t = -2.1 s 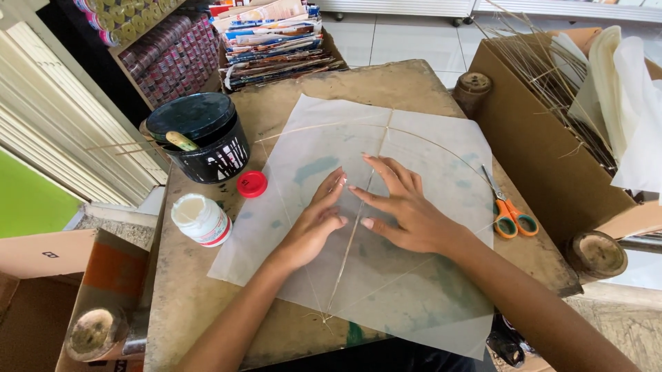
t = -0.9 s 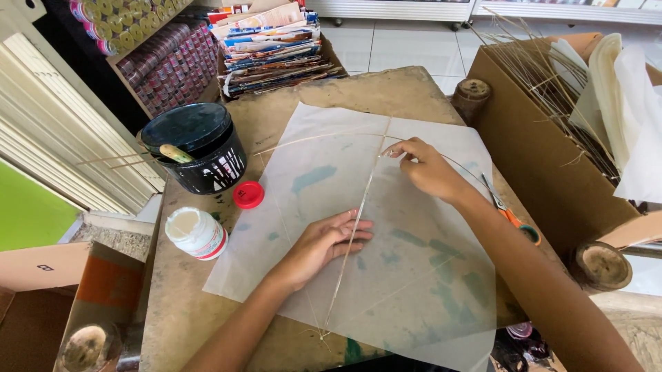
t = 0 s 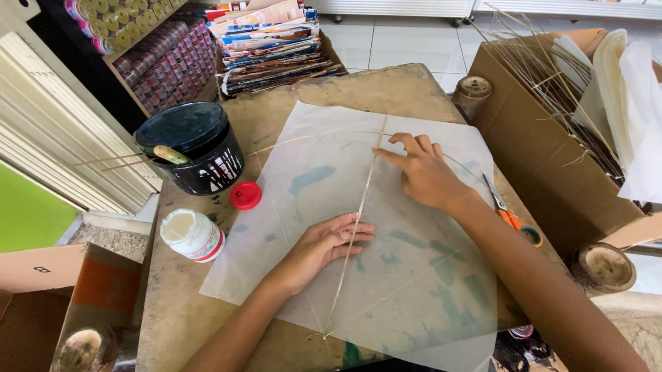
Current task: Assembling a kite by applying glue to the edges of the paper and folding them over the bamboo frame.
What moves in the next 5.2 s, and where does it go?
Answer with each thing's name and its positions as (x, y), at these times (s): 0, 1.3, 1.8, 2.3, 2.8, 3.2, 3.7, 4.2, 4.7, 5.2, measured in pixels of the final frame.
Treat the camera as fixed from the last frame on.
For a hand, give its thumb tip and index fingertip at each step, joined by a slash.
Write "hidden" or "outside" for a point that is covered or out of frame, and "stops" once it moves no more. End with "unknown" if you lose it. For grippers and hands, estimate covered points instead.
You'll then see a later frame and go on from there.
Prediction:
bamboo kite frame: (359, 214) (383, 231) (382, 229) (380, 228) stops
left hand: (347, 236)/(362, 216) (365, 222)/(385, 229) (361, 234)/(387, 234) (357, 233)/(386, 232) (356, 232)/(385, 231) stops
right hand: (410, 169)/(380, 153) (423, 189)/(383, 175) (415, 192)/(387, 174) (417, 183)/(384, 174) (413, 185)/(382, 170) (409, 190)/(374, 183) (408, 185)/(375, 175) (411, 185)/(376, 177) (409, 186)/(375, 191) (408, 193)/(368, 188)

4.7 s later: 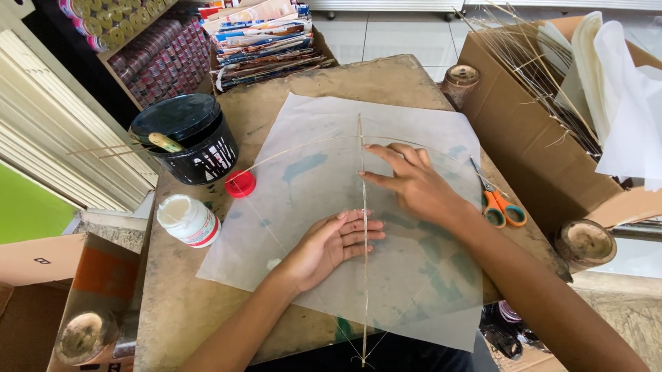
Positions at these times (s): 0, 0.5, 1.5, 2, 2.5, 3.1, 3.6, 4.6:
bamboo kite frame: (365, 210) (364, 210) (355, 208) (361, 218) (361, 218) (356, 221) (344, 215) (345, 214)
left hand: (342, 212)/(372, 211) (342, 212)/(372, 211) (356, 213)/(342, 187) (364, 268)/(344, 226) (366, 253)/(355, 231) (358, 265)/(356, 264) (345, 260)/(345, 257) (348, 260)/(349, 258)
right hand: (397, 170)/(365, 177) (396, 178)/(357, 173) (400, 179)/(366, 174) (398, 214)/(381, 174) (402, 215)/(396, 168) (408, 231)/(360, 220) (385, 213)/(344, 205) (389, 213)/(350, 212)

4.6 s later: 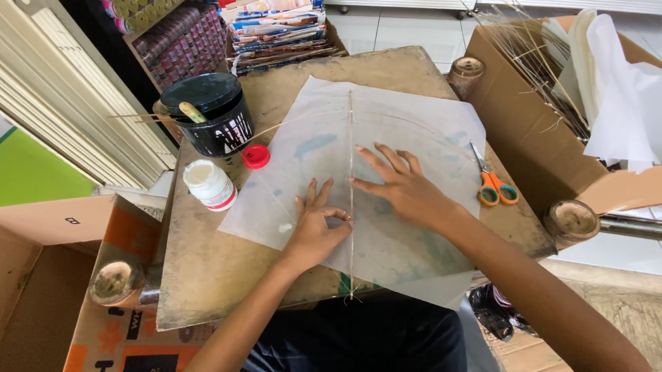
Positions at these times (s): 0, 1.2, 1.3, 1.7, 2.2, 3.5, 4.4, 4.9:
left hand: (352, 225)/(352, 225) (362, 252)/(356, 251) (364, 249)/(359, 249) (364, 247)/(359, 249) (366, 245)/(358, 249) (365, 190)/(363, 191) (363, 204)/(362, 204) (363, 205)/(362, 206)
right hand: (391, 186)/(356, 184) (397, 210)/(359, 197) (399, 212)/(359, 200) (396, 219)/(356, 214) (398, 217)/(358, 212) (391, 162)/(356, 154) (376, 154)/(354, 153) (382, 136)/(359, 135)

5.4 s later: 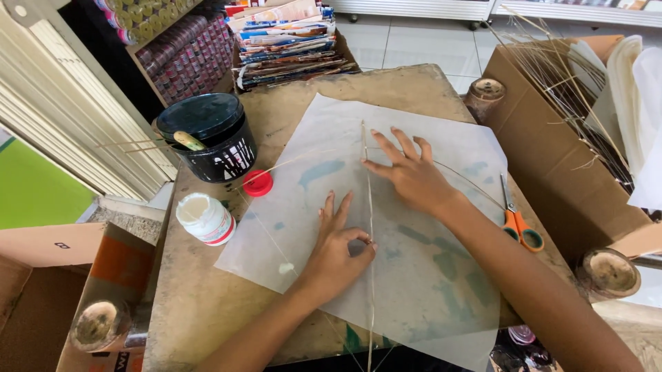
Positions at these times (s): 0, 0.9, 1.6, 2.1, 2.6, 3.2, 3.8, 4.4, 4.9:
bamboo kite frame: (370, 217) (367, 220) (374, 231) stops
white glue jar: (206, 219) (206, 219) (206, 219) (206, 219) (206, 219) (241, 225) (241, 227) (199, 234) (199, 234)
left hand: (375, 246)/(372, 246) (370, 245)/(367, 243) (359, 210)/(345, 198) (228, 217)/(218, 211) (165, 244)/(171, 222) (218, 208)/(243, 205) (220, 210)/(241, 206) (159, 210)/(150, 189) (330, 175)/(328, 159)
right hand: (401, 170)/(368, 166) (395, 158)/(370, 151) (424, 167)/(400, 130) (292, 210)/(249, 174) (232, 238)/(195, 203) (268, 265)/(251, 235) (277, 248)/(254, 233) (322, 227)/(304, 197) (407, 168)/(393, 136)

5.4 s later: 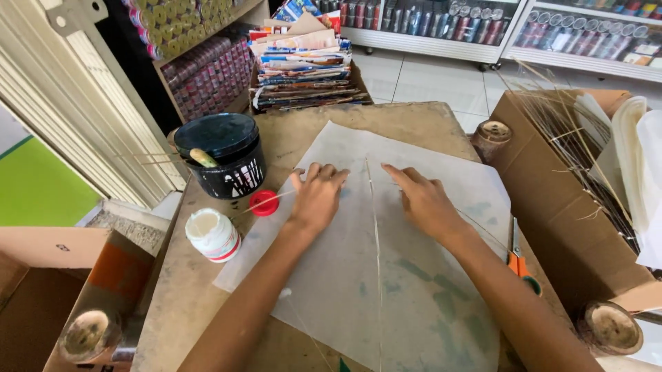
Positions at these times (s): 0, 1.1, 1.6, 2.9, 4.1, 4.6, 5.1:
bamboo kite frame: (378, 250) (381, 276) (379, 279) (381, 278) (383, 275) (382, 274) (380, 280)
orange-handled scissors: (517, 265) (561, 338) (569, 344) stops
left hand: (336, 186)/(346, 178) (349, 203)/(355, 203) (350, 210)/(350, 213) (347, 203)/(347, 208) stops
right hand: (406, 194)/(385, 167) (409, 211)/(390, 185) (387, 219)/(375, 198) (380, 214)/(377, 194) (380, 186)/(376, 186) (386, 211)/(381, 197) (380, 207)/(376, 191)

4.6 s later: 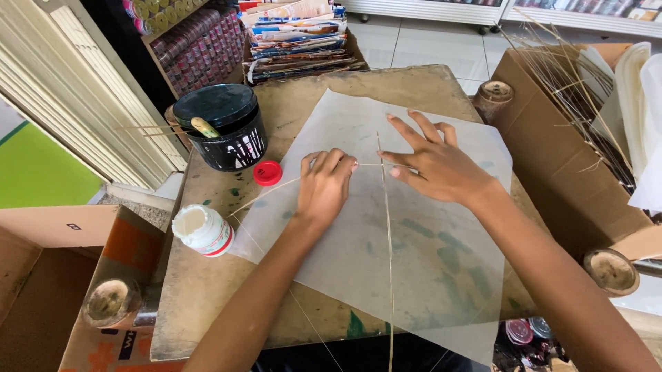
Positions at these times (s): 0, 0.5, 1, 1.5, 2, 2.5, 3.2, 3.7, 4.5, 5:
right hand: (391, 171)/(385, 159) (385, 167)/(380, 154) (382, 168)/(379, 157) (392, 152)/(385, 148) (396, 137)/(388, 144) (389, 154)/(379, 148) (397, 165)/(379, 166) (389, 200)/(375, 183) (400, 199)/(377, 188) (391, 192)/(383, 170)

